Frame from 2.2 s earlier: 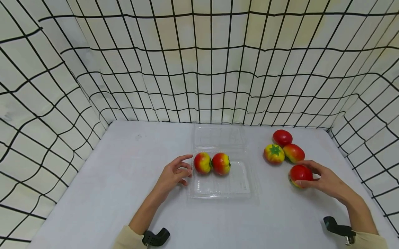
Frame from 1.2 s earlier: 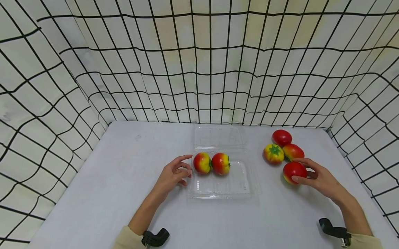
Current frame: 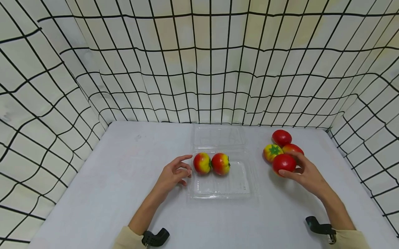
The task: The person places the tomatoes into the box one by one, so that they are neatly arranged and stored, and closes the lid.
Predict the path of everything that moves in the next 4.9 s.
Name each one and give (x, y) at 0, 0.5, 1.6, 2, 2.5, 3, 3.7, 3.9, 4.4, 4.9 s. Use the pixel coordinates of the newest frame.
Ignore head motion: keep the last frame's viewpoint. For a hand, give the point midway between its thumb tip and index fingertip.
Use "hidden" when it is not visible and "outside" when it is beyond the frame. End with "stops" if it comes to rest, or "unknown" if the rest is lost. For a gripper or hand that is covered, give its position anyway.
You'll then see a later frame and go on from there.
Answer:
red and yellow tomato: (284, 165) (279, 162) (272, 159) (267, 157) (263, 155) (256, 155) (248, 155) (246, 156) (241, 159) (241, 160)
right hand: (274, 162) (268, 159) (257, 157) (256, 152) (254, 152) (247, 152) (240, 153) (238, 154) (233, 157) (232, 158)

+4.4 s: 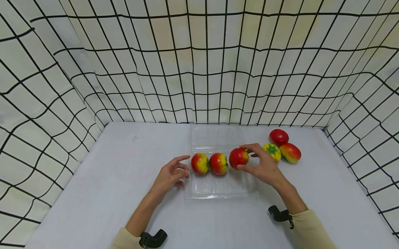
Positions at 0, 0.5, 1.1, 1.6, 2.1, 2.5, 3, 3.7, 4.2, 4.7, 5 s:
right hand: (231, 157) (230, 158) (228, 162) (228, 163) (230, 160) (238, 155) (249, 148) (256, 147) (257, 147) (258, 150) (258, 154)

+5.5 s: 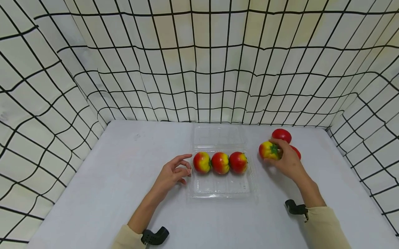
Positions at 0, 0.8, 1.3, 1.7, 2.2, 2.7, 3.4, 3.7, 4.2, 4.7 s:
red and yellow tomato: (269, 151) (264, 146) (257, 145) (250, 147) (245, 150) (238, 152) (230, 155) (227, 158) (221, 164) (216, 169)
right hand: (259, 151) (254, 145) (247, 143) (241, 147) (236, 147) (230, 150) (222, 154) (219, 158) (213, 164) (208, 166)

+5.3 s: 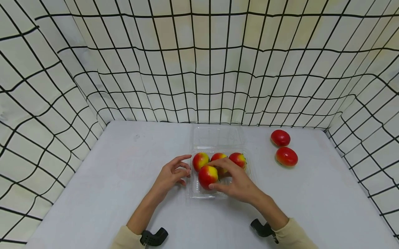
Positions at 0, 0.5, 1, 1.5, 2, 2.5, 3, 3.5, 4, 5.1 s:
red and yellow tomato: (208, 177) (205, 180) (204, 182) stops
right hand: (200, 176) (197, 178) (196, 180) (196, 180) (202, 174) (213, 166) (223, 159) (233, 153) (244, 149) (261, 144)

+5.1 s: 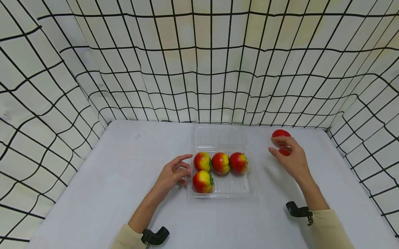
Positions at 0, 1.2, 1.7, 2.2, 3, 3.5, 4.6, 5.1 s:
red and yellow tomato: (286, 153) (287, 156) (286, 155) (287, 155) (281, 152) (278, 150) (274, 148) (269, 149)
right hand: (262, 144) (274, 148) (276, 153) (276, 154) (273, 150) (271, 148) (267, 145) (261, 146)

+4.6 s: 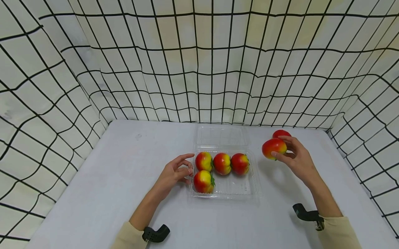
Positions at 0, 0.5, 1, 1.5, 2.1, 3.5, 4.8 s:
red and yellow tomato: (274, 149) (270, 149) (265, 151) (258, 155) (249, 160) (231, 175) (223, 181)
right hand: (267, 145) (261, 147) (256, 148) (248, 153) (240, 157) (223, 171) (215, 179)

